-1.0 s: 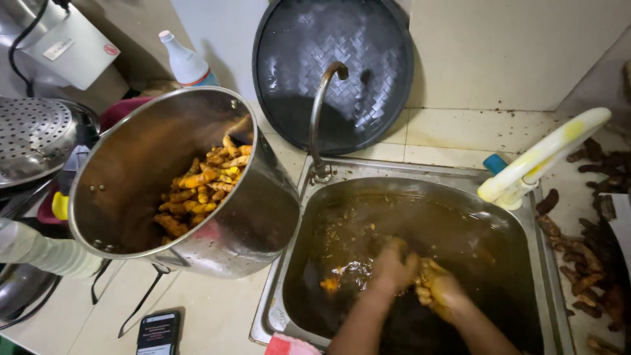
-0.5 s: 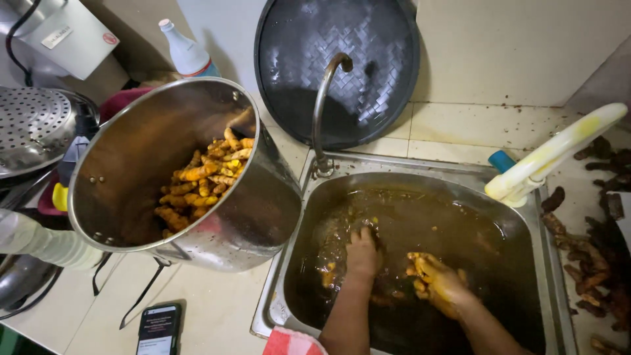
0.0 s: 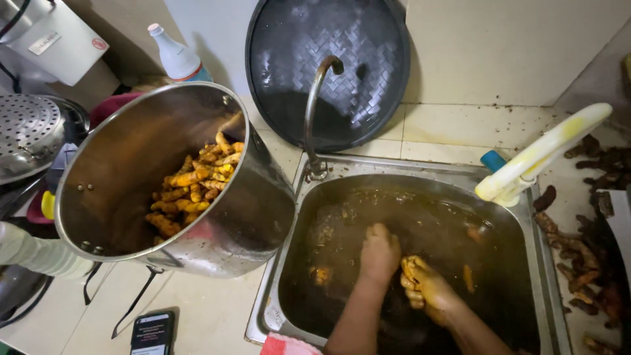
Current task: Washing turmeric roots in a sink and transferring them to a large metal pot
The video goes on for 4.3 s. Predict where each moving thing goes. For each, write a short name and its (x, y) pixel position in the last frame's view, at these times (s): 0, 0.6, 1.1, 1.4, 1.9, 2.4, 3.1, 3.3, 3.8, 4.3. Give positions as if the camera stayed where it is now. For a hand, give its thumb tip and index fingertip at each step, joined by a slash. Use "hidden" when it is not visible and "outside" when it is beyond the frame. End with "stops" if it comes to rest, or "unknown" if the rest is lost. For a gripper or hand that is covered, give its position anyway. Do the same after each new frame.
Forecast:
turmeric root: (411, 274) (412, 271) (415, 269) (410, 266) (414, 271) (419, 272) (422, 259) stops
small dark scouring pad: (370, 235) (371, 237) (388, 239) (371, 233) (404, 246) (409, 256) (405, 246) (408, 261) (407, 257) (411, 251)
left hand: (395, 235)/(386, 232) (379, 238)/(373, 237) (396, 233)/(388, 235) (381, 227)/(375, 228) (400, 235)/(390, 235) (408, 247)/(400, 239) (404, 239)/(401, 236) (413, 251)/(415, 250) (404, 252)/(403, 247) (404, 247)/(407, 243)
right hand: (409, 261)/(409, 268) (408, 264)/(400, 256) (407, 267)/(404, 257) (413, 262)/(404, 255) (410, 264)/(405, 271) (418, 259)/(412, 256) (423, 251)/(415, 245) (427, 251)/(418, 242) (432, 247)/(423, 243) (426, 250)/(418, 247)

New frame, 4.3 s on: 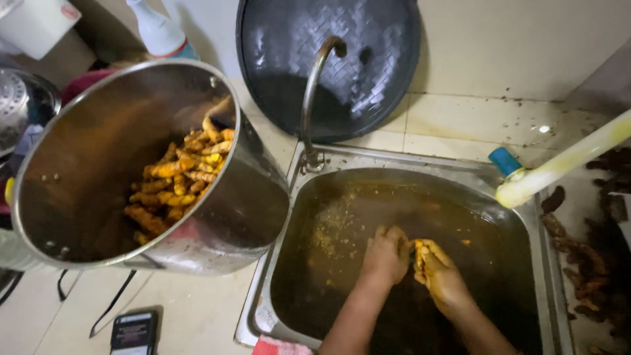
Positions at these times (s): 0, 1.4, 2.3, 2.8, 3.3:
turmeric root: (420, 258) (422, 280) (427, 282) (410, 270) (413, 264)
small dark scouring pad: (408, 251) (409, 250) (415, 254) (392, 237) (402, 246)
left hand: (402, 247)/(405, 243) (419, 255)/(409, 243) (420, 252)/(410, 248) (397, 231)/(385, 227) (414, 246)/(397, 240)
right hand: (423, 250)/(415, 246) (413, 274)/(411, 265) (418, 262)/(415, 254) (412, 259)/(404, 254) (403, 269)/(402, 265)

